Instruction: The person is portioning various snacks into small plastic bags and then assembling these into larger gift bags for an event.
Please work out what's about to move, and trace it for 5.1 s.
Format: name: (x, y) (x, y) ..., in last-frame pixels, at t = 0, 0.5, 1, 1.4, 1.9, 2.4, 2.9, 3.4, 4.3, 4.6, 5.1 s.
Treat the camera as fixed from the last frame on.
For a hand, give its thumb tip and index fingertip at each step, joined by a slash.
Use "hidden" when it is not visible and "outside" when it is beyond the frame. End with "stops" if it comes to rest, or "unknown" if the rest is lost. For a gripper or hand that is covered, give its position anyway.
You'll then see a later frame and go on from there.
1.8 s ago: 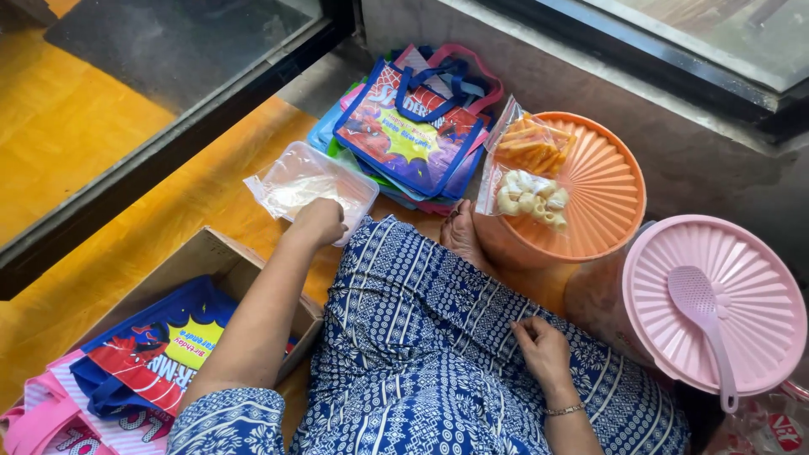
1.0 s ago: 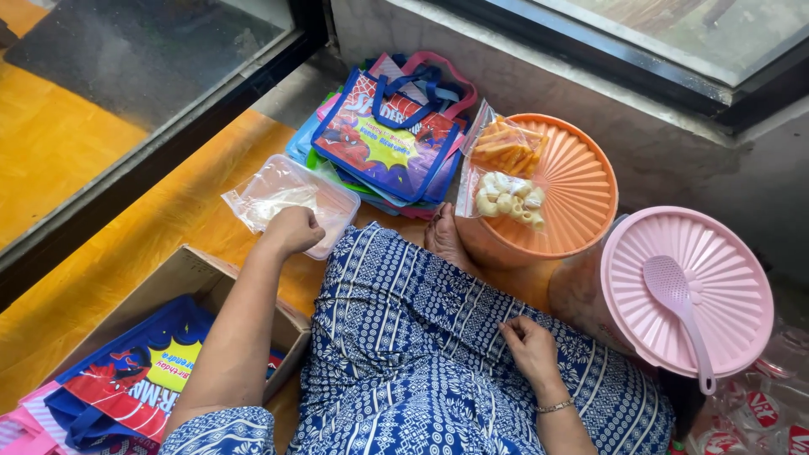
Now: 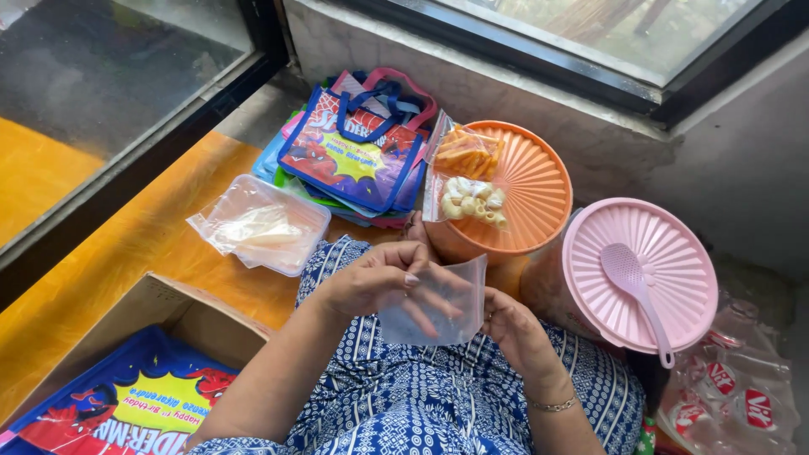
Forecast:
small clear zip bag: (432, 303) (483, 313) (511, 310) (519, 328) (526, 327) (527, 331) (529, 334) (505, 323) (568, 389) (571, 398) (590, 414)
pink plastic rice spoon: (635, 291) (635, 291) (635, 291) (635, 291) (635, 291) (635, 291) (635, 291) (638, 299) outside outside outside
left hand: (417, 278)/(406, 280) (482, 336)/(478, 257) (524, 370)/(512, 307) (516, 325)/(518, 333) (534, 390)/(541, 285) (534, 328)/(529, 310) (543, 341)/(511, 324) (531, 348)/(511, 300) (579, 419)/(576, 374) (583, 429)/(578, 384) (601, 448)/(598, 402)
right hand: (509, 307)/(466, 290) (499, 318)/(506, 329) (509, 320)/(523, 345) (495, 340)/(514, 353) (531, 330)/(538, 338) (524, 332)/(518, 315) (519, 355)/(513, 335) (666, 326)/(661, 304) outside outside outside

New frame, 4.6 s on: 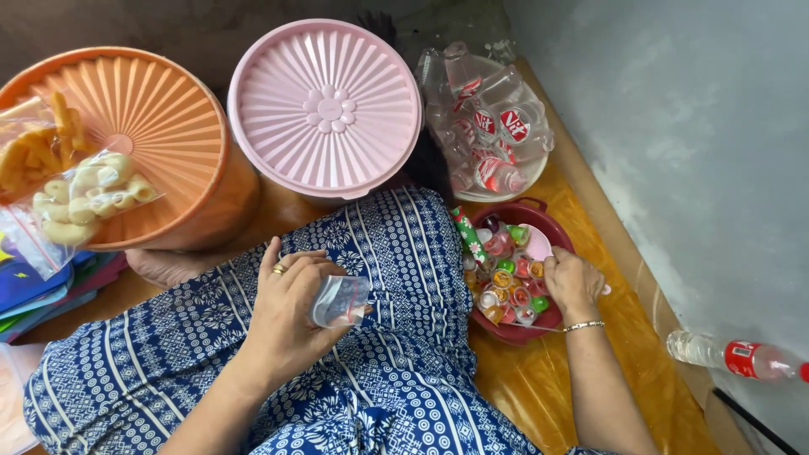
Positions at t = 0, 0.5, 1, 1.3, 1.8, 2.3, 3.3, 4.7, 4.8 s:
small clear zip bag: (340, 302) (366, 297) (380, 297) (394, 282) (381, 262) (356, 274) (352, 280) (296, 296) (299, 291)
pink plastic rice spoon: (549, 255) (544, 270) (548, 275) (551, 269) (475, 244) (396, 257) (403, 242) (352, 278) (346, 284)
red jelly cup: hidden (521, 272) (536, 277) (539, 272) (466, 256) (395, 270) (354, 281) (289, 307) (293, 300)
clear whitish jelly cup: hidden hidden (523, 262) (525, 257) (440, 246) (368, 272) hidden hidden hidden
left hand: (366, 318)/(340, 281) (390, 316)/(369, 276) (402, 316)/(384, 278) (409, 297)/(392, 266) (394, 280)/(376, 243) (373, 295)/(358, 257) (378, 311)/(356, 263) (284, 333)/(294, 255) (298, 330)/(301, 261)
right hand: (553, 258)/(548, 256) (548, 269)/(540, 265) (565, 282)/(554, 278) (566, 276)/(559, 269) (486, 234)/(468, 233) (412, 240)/(423, 248) (410, 247)/(451, 240) (359, 275)/(342, 268) (359, 287)/(340, 270)

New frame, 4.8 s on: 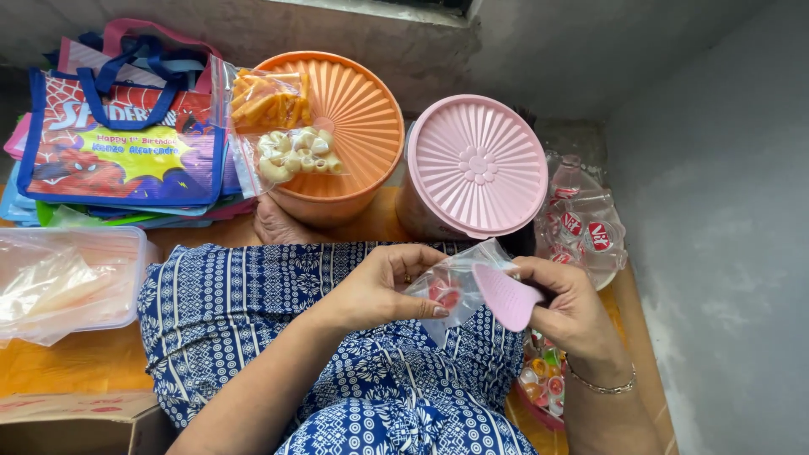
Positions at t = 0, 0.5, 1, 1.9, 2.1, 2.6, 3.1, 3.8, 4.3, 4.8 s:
small clear zip bag: (455, 289) (462, 277) (462, 289) (459, 285) (469, 293) (468, 253) (475, 161) (470, 174) (465, 174) (463, 176)
pink plastic rice spoon: (516, 297) (519, 287) (505, 304) (525, 310) (511, 310) (510, 304) (608, 343) (578, 374) (569, 368) (558, 372)
red jelly cup: (444, 294) (451, 283) (447, 306) (431, 300) (460, 306) hidden hidden hidden hidden hidden
orange jelly cup: hidden hidden hidden hidden hidden hidden hidden (553, 358) (543, 358) (538, 369)
left hand: (451, 318)/(461, 268) (452, 296)/(463, 258) (453, 272)/(453, 257) (443, 287)/(439, 247) (467, 334)/(437, 227) (485, 285)/(480, 237) (495, 177)/(482, 133) (495, 186)/(466, 138) (495, 187)/(461, 139) (495, 190)/(456, 140)
right hand: (503, 305)/(496, 287) (488, 280)/(481, 273) (480, 302)/(476, 287) (496, 303)/(490, 301) (496, 310)/(485, 287) (489, 292)/(487, 262) (616, 355)/(618, 352) (585, 381)/(582, 374) (576, 373)/(573, 365) (566, 377)/(557, 369)

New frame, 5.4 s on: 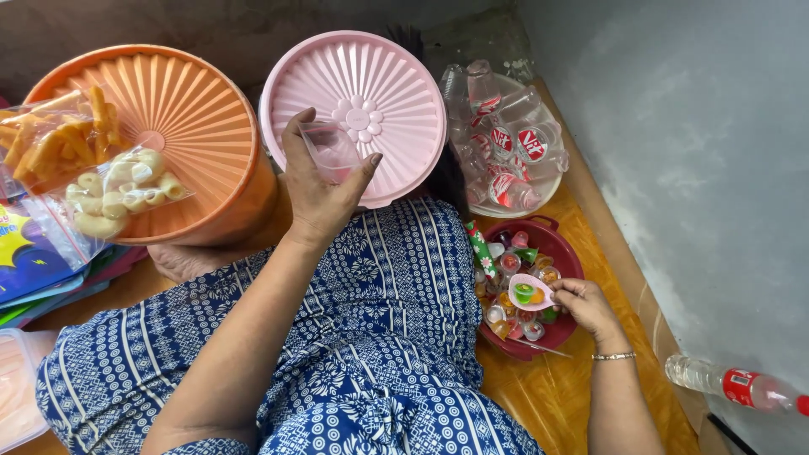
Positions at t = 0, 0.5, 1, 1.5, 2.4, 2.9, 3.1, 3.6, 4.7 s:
small clear zip bag: (331, 150) (350, 148) (366, 142) (374, 143) (353, 143) (335, 149) (333, 147) (337, 159) (293, 272)
pink plastic rice spoon: (544, 294) (565, 266) (480, 132) (430, 98) (428, 98) (400, 108) (397, 108) (382, 119) (382, 119)
red jelly cup: hidden hidden hidden hidden hidden (346, 177) (349, 171) hidden (300, 313)
green jelly cup: (523, 292) (544, 264) (452, 135) (380, 138) (357, 153) hidden hidden hidden (287, 275)
orange jelly cup: (536, 297) (562, 265) (476, 133) (389, 119) hidden hidden hidden (331, 156) (297, 265)
left hand: (377, 154)/(305, 109) (388, 156)/(338, 114) (397, 156)/(349, 111) (397, 156)/(354, 112) (385, 161)/(352, 119) (352, 133)/(324, 127) (338, 118)/(312, 121) (354, 173)/(306, 109) (296, 295)/(300, 278)
right hand: (557, 299)/(547, 294) (578, 263)/(567, 265) (496, 128)/(485, 129) (435, 82)/(442, 89) (437, 120)/(436, 98) (410, 133)/(416, 104) (403, 133)/(412, 100) (353, 193)/(343, 153) (300, 246)/(292, 242)

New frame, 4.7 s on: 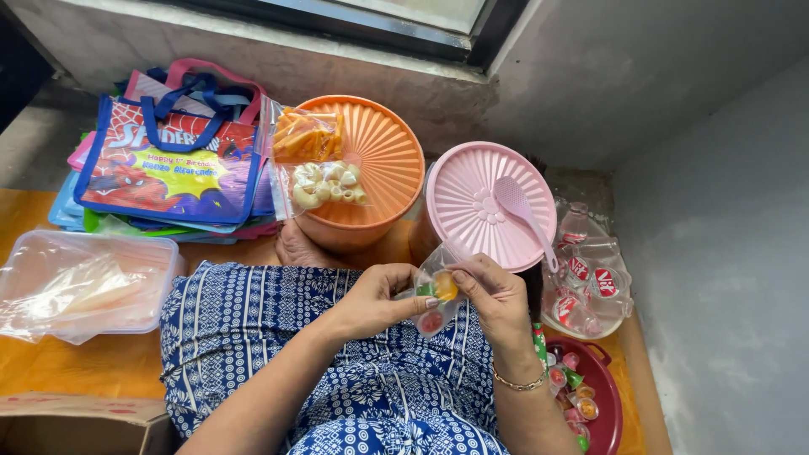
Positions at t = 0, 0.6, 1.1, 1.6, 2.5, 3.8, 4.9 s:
small clear zip bag: (440, 289) (413, 302) (417, 328) (413, 327) (422, 305) (414, 325) (410, 333)
red jelly cup: (431, 322) (402, 328) (402, 350) (398, 348) (405, 343) hidden hidden
green jelly cup: (425, 291) (400, 299) (407, 322) (412, 318) (402, 310) (406, 319) (392, 349)
orange jelly cup: (445, 286) (427, 305) (430, 331) (429, 333) (434, 311) (428, 330) (416, 346)
left hand: (441, 306)/(440, 296) (414, 321)/(420, 298) (409, 346)/(415, 322) (416, 336)/(414, 316) (409, 319)/(419, 313) (425, 348)/(429, 312) (415, 326)/(418, 320)
right hand: (453, 273)/(446, 268) (434, 302)/(424, 289) (437, 326)/(435, 320) (431, 321)/(438, 329) (440, 315)/(442, 278) (447, 321)/(443, 320) (453, 322)/(450, 331)

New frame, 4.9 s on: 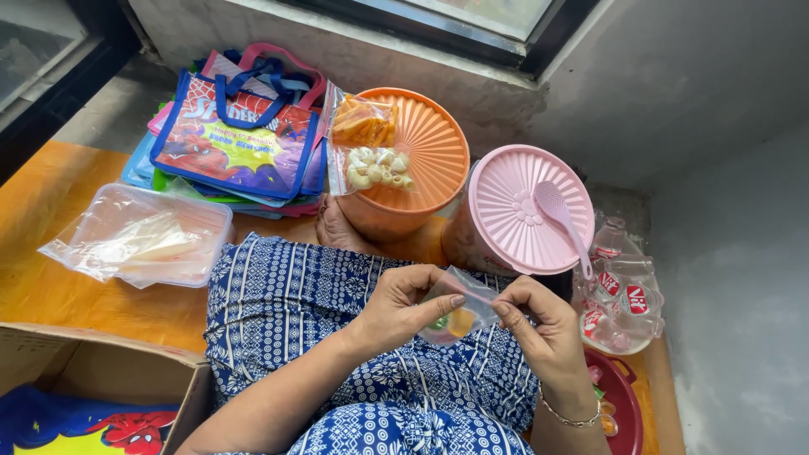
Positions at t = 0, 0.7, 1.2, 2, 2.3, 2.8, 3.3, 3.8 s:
small clear zip bag: (455, 308) (460, 313) (461, 314) (451, 304) (450, 304) (436, 290) (453, 153) (412, 170)
green jelly cup: (437, 321) hidden hidden (434, 310) (432, 311) (428, 300) (449, 153) (412, 163)
orange jelly cup: (460, 321) (464, 324) (462, 324) (454, 317) (455, 315) (453, 302) (460, 170) (428, 179)
left hand: (462, 301)/(464, 297) (468, 306)/(474, 302) (468, 306)/(468, 304) (451, 281)/(440, 299) (447, 278)/(439, 295) (434, 256)/(437, 266) (402, 236)/(405, 220) (376, 224)/(377, 208)
right hand: (498, 303)/(493, 312) (481, 311)/(479, 317) (470, 305)/(473, 311) (466, 303)/(503, 317) (479, 297)/(498, 315) (459, 287)/(449, 284) (465, 149)/(460, 144) (446, 178)/(441, 175)

